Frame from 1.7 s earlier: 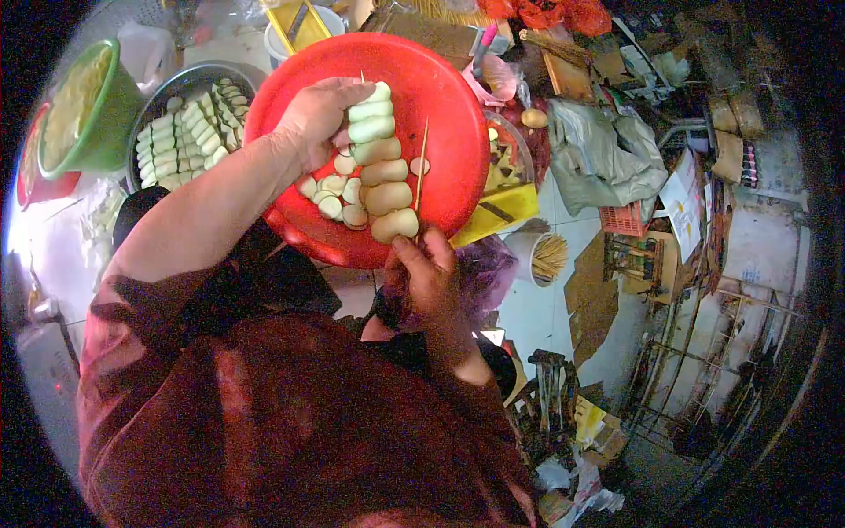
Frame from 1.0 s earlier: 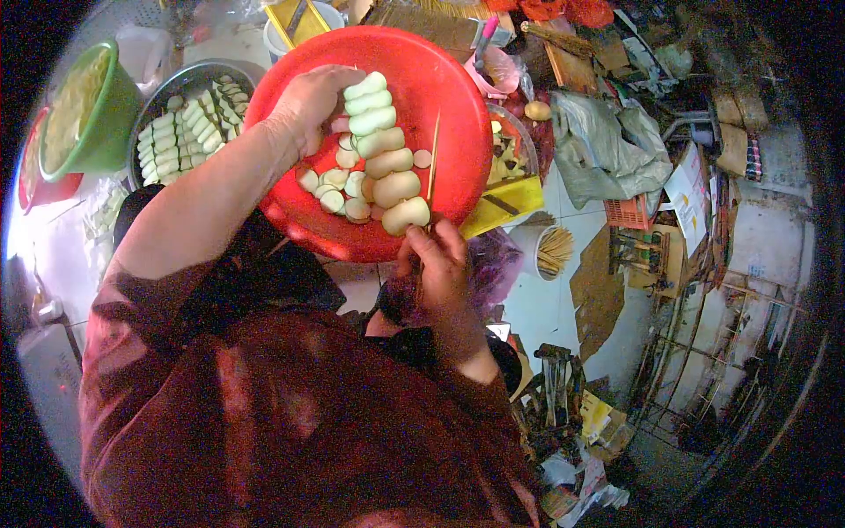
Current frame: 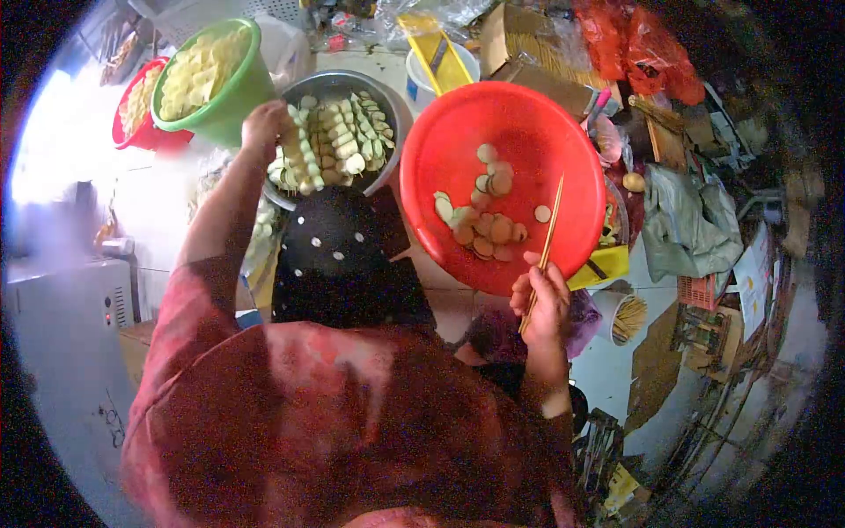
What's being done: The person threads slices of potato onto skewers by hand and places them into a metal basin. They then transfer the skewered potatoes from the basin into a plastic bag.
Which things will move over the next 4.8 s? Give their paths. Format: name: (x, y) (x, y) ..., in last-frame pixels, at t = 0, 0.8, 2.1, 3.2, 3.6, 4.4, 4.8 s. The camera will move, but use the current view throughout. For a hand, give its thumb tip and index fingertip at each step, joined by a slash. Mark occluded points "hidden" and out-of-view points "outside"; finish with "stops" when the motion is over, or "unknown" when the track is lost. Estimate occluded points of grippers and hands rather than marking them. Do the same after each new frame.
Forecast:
skewer full of potato slices: (298, 148) (283, 169) hidden hidden hidden hidden hidden
bamboo skewer: (545, 251) (512, 228) (519, 359) (513, 358) (521, 371) (509, 364) (505, 363)
bamboo skewer: (545, 251) (515, 227) (519, 359) (515, 358) (520, 371) (510, 362) (505, 363)
black bag with strap: hidden hidden (543, 442) (527, 413) (533, 433) (574, 525) (602, 473)
left hand: (280, 107)/(284, 101) (274, 164)/(274, 159) (545, 349)/(545, 342) (539, 344)/(537, 338) (546, 355)/(541, 353) (515, 347)/(514, 349) (507, 333)/(510, 331)
right hand: (538, 267)/(530, 254) (507, 256)/(498, 244) (532, 429)/(531, 427) (515, 434)/(521, 437) (526, 457)/(528, 453) outside (571, 526)/(579, 519)

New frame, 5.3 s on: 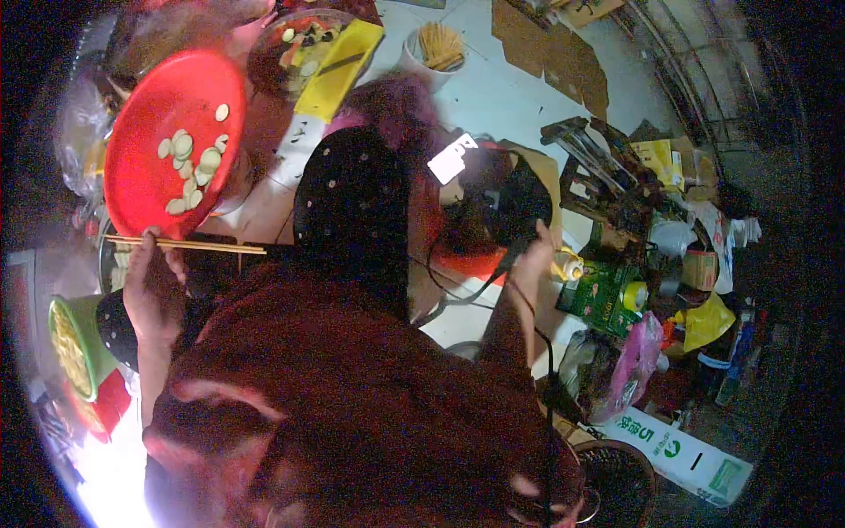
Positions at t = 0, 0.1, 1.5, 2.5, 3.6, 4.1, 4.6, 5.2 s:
bamboo skewer: (185, 244) (187, 241) (143, 200) (173, 49) (163, 143) (158, 151) (161, 150) (151, 146)
bamboo skewer: (185, 246) (187, 241) (143, 200) (174, 47) (167, 140) (164, 138) (169, 133) (169, 132)
black bag with strap: (502, 205) (488, 201) (457, 208) hidden hidden hidden hidden hidden
potato slice: hidden hidden hidden (159, 146) (124, 142) (118, 147) (131, 142) (131, 142)
left hand: (147, 235)/(159, 228) (148, 233)/(161, 224) (117, 195)/(134, 189) (149, 148)/(154, 150) (113, 142)/(118, 138) (110, 148)/(114, 142) (120, 140)/(127, 135) (122, 138)/(131, 135)
right hand: (540, 222)/(542, 214) (522, 227)/(528, 220) (505, 158)/(497, 151) (189, 60)/(190, 59) (191, 148)/(191, 143) (187, 162)/(189, 158) (187, 159)/(188, 156) (180, 151)/(184, 151)

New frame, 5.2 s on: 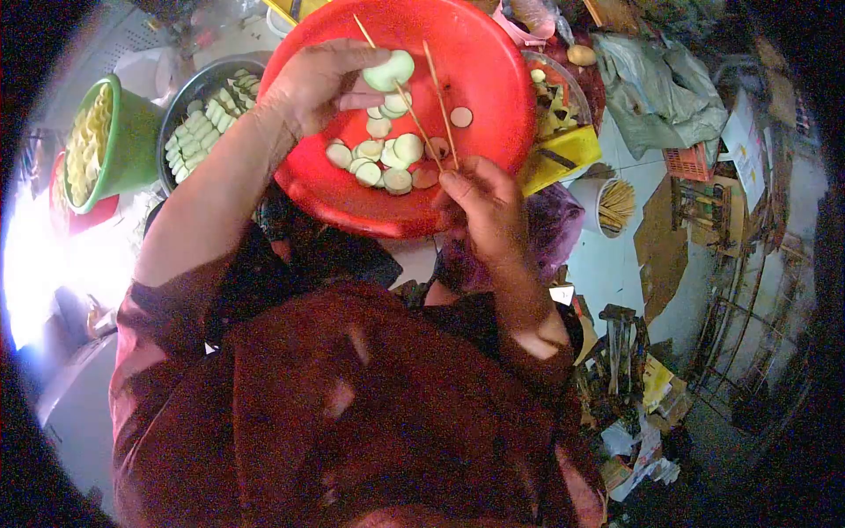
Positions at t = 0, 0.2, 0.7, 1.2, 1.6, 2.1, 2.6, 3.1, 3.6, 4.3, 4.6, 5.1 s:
bamboo skewer: (411, 112) (409, 101) (464, 103) (457, 110) (420, 105) (419, 107) (430, 106) (462, 98) (453, 101) (420, 101) (425, 109) (434, 105)
bamboo skewer: (448, 129) (459, 138) (498, 130) (495, 137) (477, 131) (473, 132) (477, 132) (502, 130) (497, 130) (473, 131) (478, 134) (480, 134)
potato slice: (388, 70) (426, 135) (480, 155) (478, 169) (461, 177) (456, 176) (456, 172) (479, 159) (476, 165) (456, 173) stops
potato slice: hidden hidden hidden hidden (363, 15) (373, 26) (429, 98) (472, 129) (467, 135) (443, 143) (447, 145) (452, 145)
potato slice: hidden hidden hidden hidden hidden hidden hidden hidden hidden (366, 15) (384, 32) (413, 65)
left hand: (384, 53)/(392, 59) (421, 114)/(421, 118) (420, 117)/(414, 115) (420, 127)/(415, 122) (354, 9)/(358, 6) (354, 14)/(363, 11) (420, 81)/(422, 85) (407, 66)/(408, 63) (408, 96)/(395, 91) (352, 4)/(359, 1) (372, 15)/(382, 11) (407, 45)/(418, 57)
right hand: (446, 174)/(443, 169) (446, 171)/(447, 158) (487, 169)/(478, 166) (487, 181)/(480, 176) (468, 191)/(464, 191) (462, 191)/(461, 187) (461, 188)/(460, 185) (485, 172)/(481, 168) (480, 182)/(474, 179) (462, 185)/(458, 179) (467, 187)/(463, 181) (466, 187)/(464, 183)

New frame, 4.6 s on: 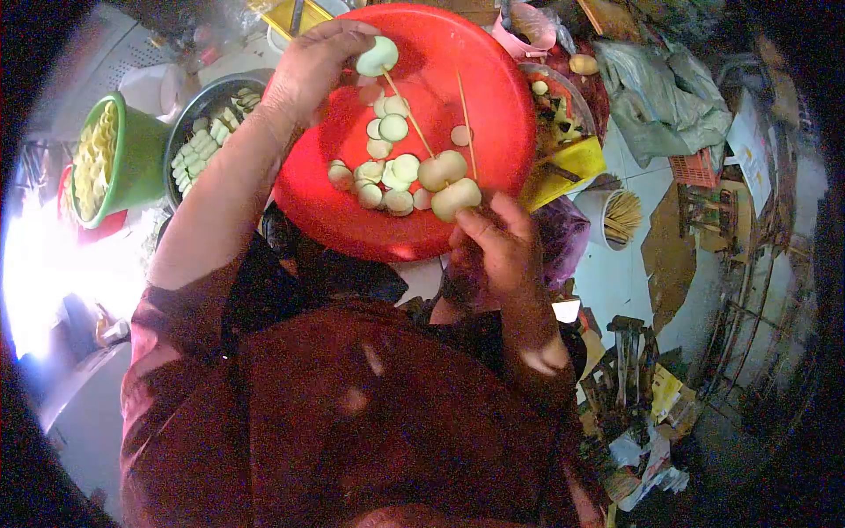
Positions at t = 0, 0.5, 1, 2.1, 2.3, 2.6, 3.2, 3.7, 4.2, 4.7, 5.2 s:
bamboo skewer: (420, 135) (429, 129) (459, 131) (418, 136) (425, 138) (425, 138) (434, 129) (459, 129) (450, 135) (423, 140) (423, 142)
bamboo skewer: (474, 158) (476, 157) (502, 159) (472, 160) (478, 159) (475, 155) (480, 155) (502, 156) (495, 158) (474, 159) (473, 162)
potato slice: (457, 199) (458, 199) (479, 190) (456, 204) (459, 205) (458, 204) (460, 195) (480, 189) (473, 195) (456, 202) (455, 205)
potato slice: (442, 170) (448, 170) (471, 161) (442, 176) (445, 175) (445, 174) (451, 166) (471, 161) (464, 166) (443, 173) (442, 176)
potato slice: (376, 55) (408, 88) (460, 132) (423, 148) (429, 147) (428, 146) (437, 140) (460, 134) (453, 140) (427, 149) (427, 152)
potato slice: hidden hidden hidden (364, 35) (381, 53) (379, 49) (431, 117) (456, 112) (444, 117) (417, 125) (417, 130)
potato slice: hidden hidden hidden hidden hidden hidden hidden hidden (405, 113) (376, 55) (365, 47)
left hand: (363, 39)/(373, 34) (400, 69)/(413, 80) (413, 122)/(410, 116) (356, 46)/(356, 38) (369, 55)/(369, 48) (368, 31)/(375, 31) (422, 103)/(432, 112) (408, 110)/(398, 105) (403, 105)/(396, 101) (361, 48)/(362, 47) (350, 36)/(356, 34)
right hand: (463, 213)/(460, 206) (463, 212)/(461, 208) (485, 203)/(478, 197) (462, 215)/(459, 215) (465, 216)/(462, 216) (464, 216)/(461, 216) (463, 209)/(463, 199) (486, 201)/(479, 195) (481, 206)/(475, 197) (460, 214)/(455, 211) (462, 214)/(459, 216)

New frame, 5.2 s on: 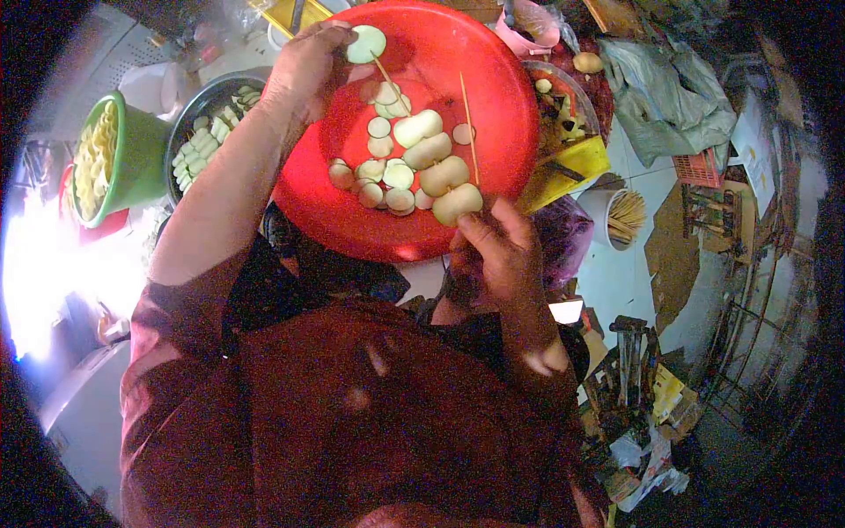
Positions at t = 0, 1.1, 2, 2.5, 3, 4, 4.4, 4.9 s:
bamboo skewer: (424, 140) (450, 134) (448, 136) (420, 131) (420, 135) (447, 141) (453, 142) (430, 136)
bamboo skewer: (475, 161) (495, 153) (494, 153) (472, 155) (472, 160) (495, 163) (500, 165) (482, 163)
potato slice: (457, 205) (473, 191) (473, 192) (452, 197) (454, 201) (471, 199) (476, 200) (464, 205)
potato slice: (444, 176) (462, 163) (462, 163) (440, 169) (441, 174) (460, 170) (466, 170) (450, 176)
potato slice: (428, 150) (451, 136) (449, 139) (425, 144) (426, 148) (447, 144) (453, 144) (435, 149)
potato slice: (417, 128) (442, 115) (442, 119) (415, 122) (417, 126) (440, 122) (446, 123) (426, 129)
potato slice: (364, 44) (431, 93) (433, 97) (404, 98) (405, 102) (431, 102) (438, 101) (414, 108)
potato slice: hidden hidden (404, 76) (370, 40) (379, 54) (422, 83) (429, 82) (405, 88)
left hand: (349, 33)/(356, 30) (407, 69)/(413, 76) (403, 68)/(397, 70) (354, 34)/(357, 26) (366, 36)/(381, 41) (394, 156)/(393, 143) (399, 126)/(397, 119) (369, 47)/(379, 45)
right hand: (463, 214)/(461, 216) (476, 204)/(470, 197) (483, 203)/(477, 197) (456, 209)/(454, 203) (457, 212)/(456, 208) (478, 210)/(472, 207) (484, 211)/(476, 205) (470, 215)/(464, 203)

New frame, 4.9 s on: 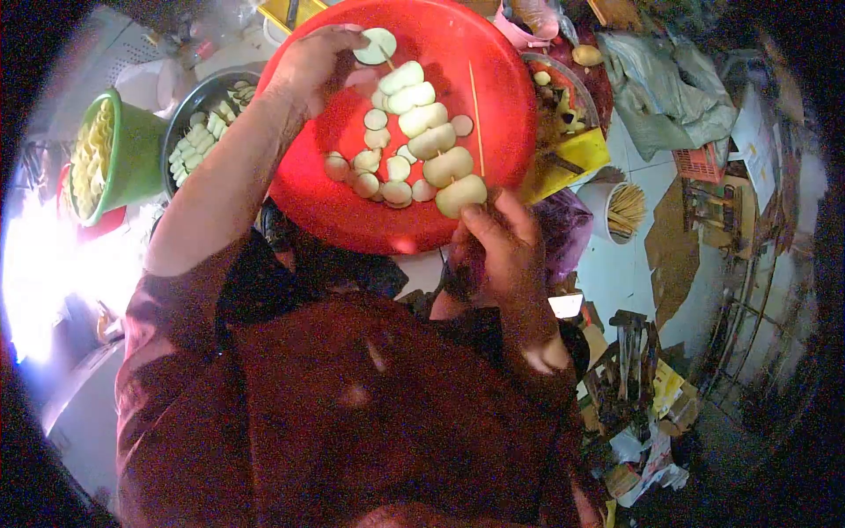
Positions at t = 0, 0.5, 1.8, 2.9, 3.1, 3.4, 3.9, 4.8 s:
bamboo skewer: (426, 127) (424, 126) (438, 124) (451, 122) (455, 122) (452, 122) (414, 121) (407, 120)
bamboo skewer: (481, 153) (478, 159) (490, 152) (503, 151) (505, 151) (504, 147) (472, 148) (463, 149)
potato slice: (462, 197) (460, 196) (467, 191) (480, 188) (483, 187) (481, 187) (452, 192) (443, 194)
potato slice: (448, 166) (446, 167) (455, 162) (469, 159) (470, 157) (469, 158) (437, 163) (430, 166)
potato slice: (432, 140) (429, 142) (442, 135) (454, 134) (457, 132) (456, 132) (422, 136) (416, 142)
potato slice: (422, 119) (420, 120) (434, 115) (447, 112) (450, 111) (448, 111) (411, 114) (406, 118)
potato slice: (411, 98) (409, 99) (423, 93) (437, 92) (441, 92) (437, 91) (398, 92) (394, 97)
potato slice: (401, 78) (397, 78) (415, 75) (428, 74) (433, 74) (430, 75) (388, 74) (386, 79)
potato slice: (374, 45) (376, 41) (405, 61) (420, 61) (424, 61) (421, 61) (377, 59) (378, 65)
potato slice: hidden hidden hidden hidden hidden hidden (360, 30) (368, 46)
left hand: (364, 38)/(375, 36) (358, 32)/(359, 24) (358, 53)/(366, 57) (377, 102)/(373, 91) (395, 96)/(394, 88) (403, 90)/(397, 79) (346, 23)/(348, 17) (363, 36)/(376, 43)
right hand: (468, 207)/(462, 195) (463, 209)/(459, 196) (474, 204)/(468, 197) (488, 199)/(479, 191) (491, 198)/(482, 190) (490, 198)/(481, 191) (458, 203)/(454, 196) (447, 206)/(444, 199)

